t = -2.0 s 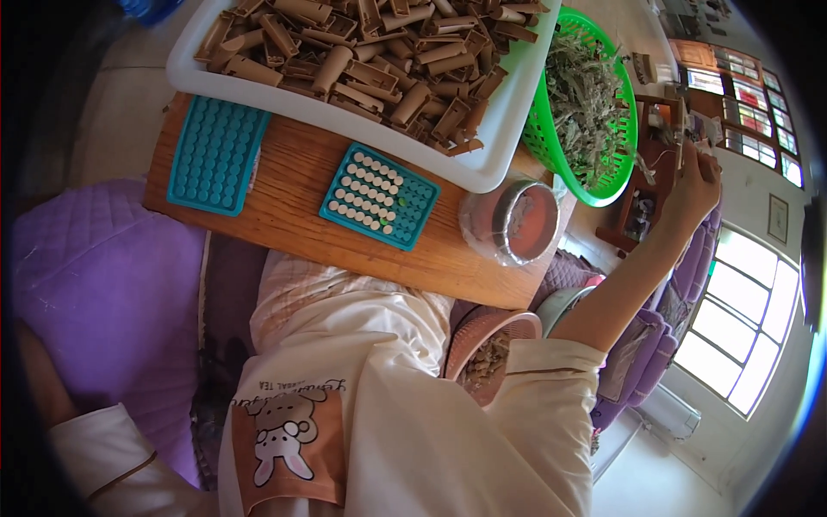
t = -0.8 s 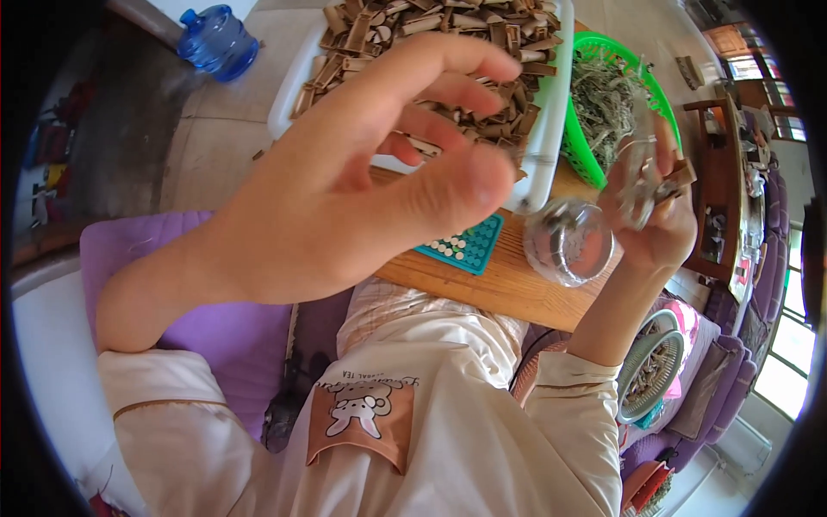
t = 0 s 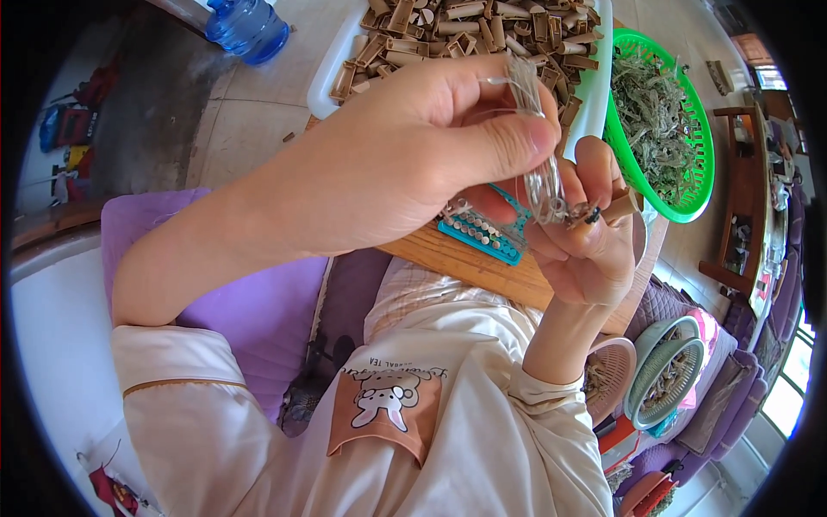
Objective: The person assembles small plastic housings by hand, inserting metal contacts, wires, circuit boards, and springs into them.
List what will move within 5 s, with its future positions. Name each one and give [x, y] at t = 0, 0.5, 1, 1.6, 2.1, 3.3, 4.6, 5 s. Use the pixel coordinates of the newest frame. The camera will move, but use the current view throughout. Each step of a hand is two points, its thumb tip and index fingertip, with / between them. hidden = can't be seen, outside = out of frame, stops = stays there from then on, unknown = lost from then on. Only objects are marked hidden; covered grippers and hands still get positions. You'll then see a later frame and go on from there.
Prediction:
brown plastic housing half: [620, 207] [610, 207] [589, 195] [608, 217] [585, 302] [607, 291] [630, 202] [696, 231]
LED wire bundle with circuit board: [543, 162] [536, 177] [550, 185] [555, 185] [542, 193] [566, 181] [489, 223] [546, 219]
LED wire bundle with circuit board: [472, 220] [442, 226] [459, 235] [478, 247] hidden hidden [445, 230] [475, 220]
left hand: [576, 141]/[559, 153] [552, 146]/[533, 159] [530, 211]/[540, 158] [535, 177]/[520, 165] [518, 188]/[526, 176] [536, 193]/[541, 170] [468, 200]/[490, 177] [499, 256]/[513, 208]
right hand: [595, 228]/[598, 202] [601, 225]/[592, 205] [577, 193]/[563, 170] [575, 200]/[586, 201] [512, 231]/[575, 250] [565, 256]/[589, 185] [660, 180]/[621, 157] [713, 245]/[717, 237]

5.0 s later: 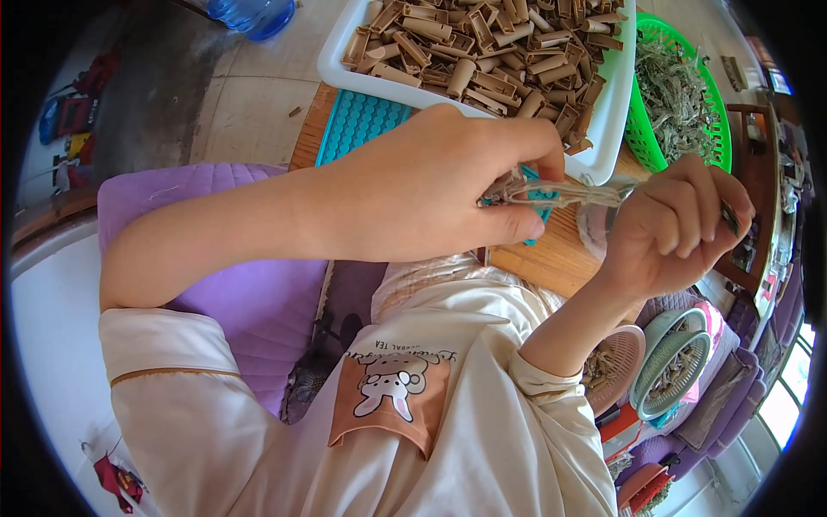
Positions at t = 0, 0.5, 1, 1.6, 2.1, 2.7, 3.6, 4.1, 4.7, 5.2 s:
brown plastic housing half: [729, 220] [616, 229] [643, 237] [634, 244] [588, 207] [587, 230] [562, 269] [594, 200] [534, 146] [540, 145]
LED wire bundle with circuit board: [581, 194] [578, 199] [603, 188] [574, 198] [561, 185] [534, 271] [511, 258] [567, 142] [517, 169] [494, 183]
LED wire bundle with circuit board: [504, 191] [496, 201] [484, 183] [480, 188] [448, 158] hidden hidden hidden hidden hidden
left hand: [530, 232]/[545, 181] [518, 237]/[546, 189] [533, 251]/[543, 180] [527, 271]/[539, 188] [456, 173]/[466, 150] [532, 203]/[539, 175] [516, 240]/[518, 208] [538, 191]/[545, 173] [527, 148]/[517, 118] [535, 140]/[530, 93]
right hand: [744, 236]/[749, 228] [541, 226]/[563, 171] [622, 222]/[608, 191] [603, 244]/[596, 201] [625, 184]/[591, 163] [547, 221]/[568, 164] [524, 230]/[547, 212] [615, 217]/[596, 151] [529, 174]/[552, 141] [536, 181]/[567, 144]

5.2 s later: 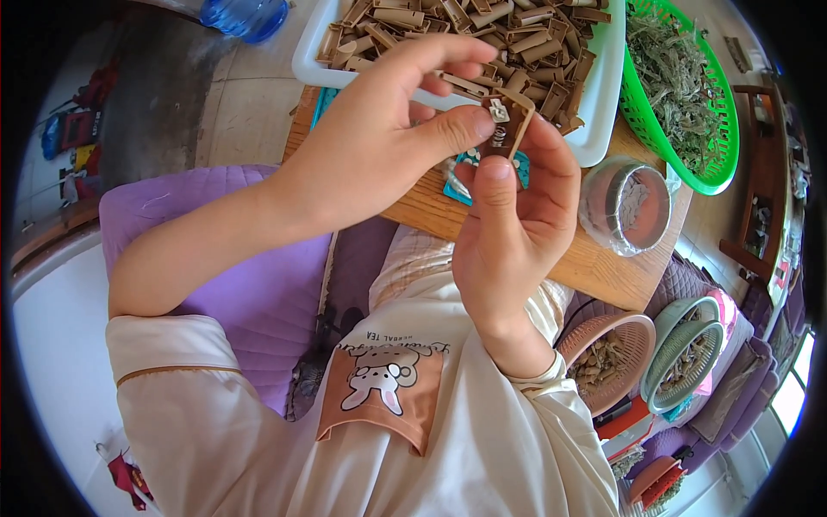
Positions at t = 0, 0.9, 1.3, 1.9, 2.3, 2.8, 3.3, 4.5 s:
brown plastic housing half: [508, 123] [473, 93] [480, 113] [489, 168] [470, 220] [468, 225] [478, 207] [483, 210]
LED wire bundle with circuit board: [459, 168] [440, 208] hidden hidden hidden hidden hidden hidden
left hand: [497, 117]/[495, 68] [463, 50]/[498, 66] [489, 123]/[494, 87] [487, 183]/[502, 149] [486, 214]/[497, 197] [488, 220]/[497, 204] [479, 232]/[499, 199] [468, 237]/[496, 197]
right hand: [505, 162]/[541, 120] [470, 155]/[483, 138] [459, 155]/[496, 122] [470, 193]/[480, 156] [532, 190]/[539, 177] [528, 189]/[529, 177] [487, 230]/[521, 220] [492, 217]/[522, 218]

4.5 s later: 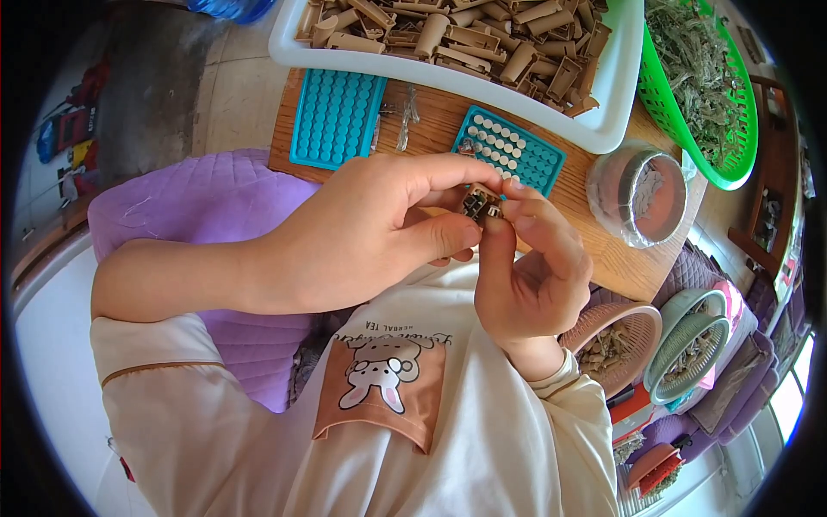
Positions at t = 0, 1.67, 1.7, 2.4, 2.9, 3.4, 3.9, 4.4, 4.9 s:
brown plastic housing half: [479, 204] [469, 217] [465, 216] [462, 208] [465, 225] [446, 242] [444, 250] [458, 254] [483, 255]
LED wire bundle with circuit board: hidden hidden hidden hidden hidden [390, 202] [398, 203] [408, 204] [420, 205]
stack of button batteries: [494, 211] [477, 228] [471, 226] [476, 232] [480, 237] [455, 250] [456, 254] [467, 263] [501, 268]
left hand: [462, 237]/[495, 189] [460, 243]/[485, 213] [460, 243]/[484, 214] [461, 222]/[484, 213] [452, 247]/[477, 223] [436, 253]/[454, 236] [450, 262]/[465, 253] [451, 270]/[472, 255] [469, 277]/[495, 245]
right hand: [490, 212]/[524, 217] [481, 236]/[513, 229] [474, 234]/[502, 227] [524, 194]/[528, 186] [477, 241]/[494, 236] [464, 258]/[471, 254] [462, 259]/[468, 253] [470, 265]/[480, 262] [490, 271]/[514, 264]

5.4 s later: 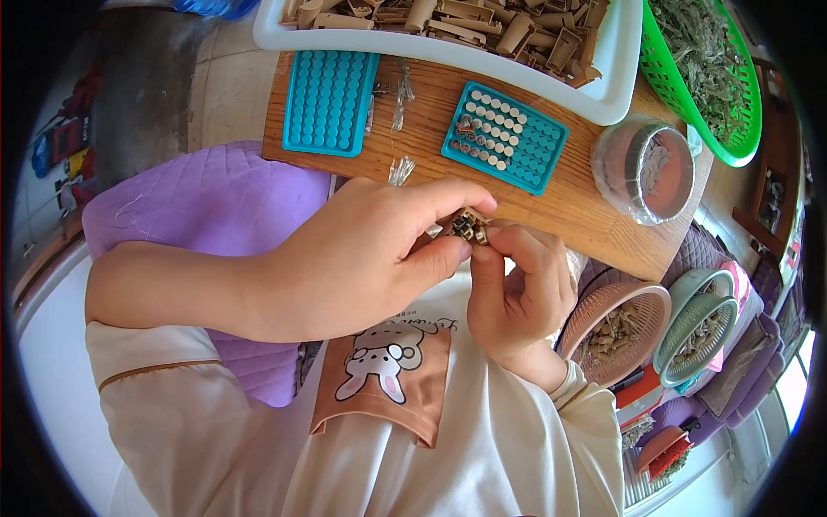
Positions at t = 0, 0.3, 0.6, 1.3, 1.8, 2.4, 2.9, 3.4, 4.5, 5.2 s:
brown plastic housing half: [468, 226] [454, 226] [444, 244] [455, 194] [460, 188] [457, 101] [478, 38] [500, 68] [528, 94] [508, 176]
LED wire bundle with circuit board: [401, 173] [401, 174] [393, 189] hidden hidden hidden hidden outside outside [483, 42]
brown plastic housing half: hidden hidden hidden hidden outside [613, 92] [573, 93] [539, 88] [567, 120] [536, 184]
stack of button batteries: [479, 234] [461, 233] [444, 249] hidden hidden [464, 87] [486, 55] hidden hidden hidden
left hand: [441, 244]/[476, 213] [434, 243]/[466, 212] [426, 262]/[451, 234] [470, 196]/[484, 195] [471, 205]/[492, 191] [447, 72]/[490, 59] [473, 76]/[491, 13] [508, 124]/[519, 34] [521, 155]/[545, 56] [539, 264]/[519, 159]
right hand: [478, 240]/[498, 232] [470, 239]/[480, 232] [456, 253]/[470, 245] [562, 9]/[572, 9] outside [594, 102]/[611, 47] [561, 144]/[579, 77] [488, 141]/[530, 86] [503, 173]/[551, 124] [367, 207]/[374, 187]

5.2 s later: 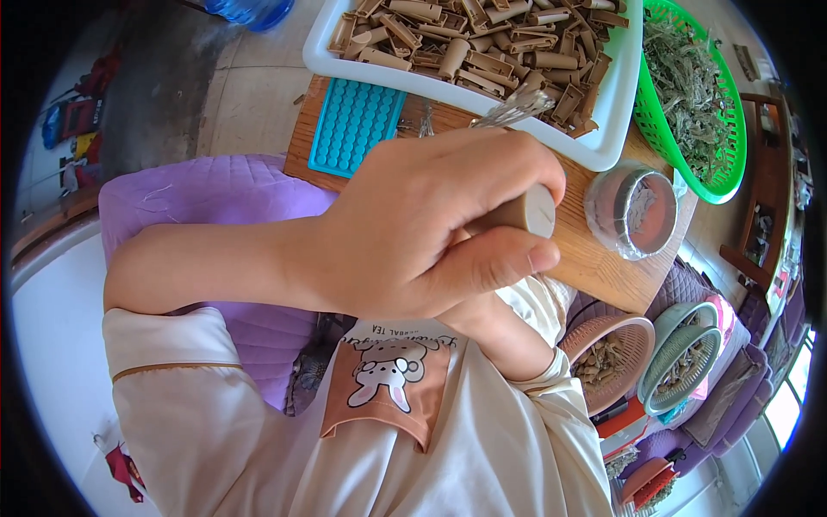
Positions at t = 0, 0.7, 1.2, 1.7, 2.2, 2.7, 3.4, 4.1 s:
brown plastic housing half: [523, 209] [496, 162] [483, 170] [478, 171] [477, 164] [477, 163] [475, 168] [461, 135]
LED wire bundle with circuit board: [514, 109] [459, 195] [451, 205] [444, 208] [438, 242] [438, 240] [437, 240] [429, 225]
brown plastic housing half: [543, 216] [510, 166] [496, 175] [492, 176] [491, 169] [490, 167] [488, 173] [474, 136]
left hand: [548, 266]/[532, 197] [507, 128]/[532, 127] [492, 133]/[510, 145] [488, 132]/[504, 146] [476, 116]/[500, 145] [477, 119]/[500, 144] [476, 127]/[499, 150] [455, 98]/[480, 126]
right hand: [406, 227]/[414, 210] [677, 202]/[649, 199] [631, 193]/[635, 190] [643, 197]/[646, 193] [653, 205]/[654, 191] [658, 202]/[655, 194] [636, 193]/[638, 186] [641, 197]/[644, 184]

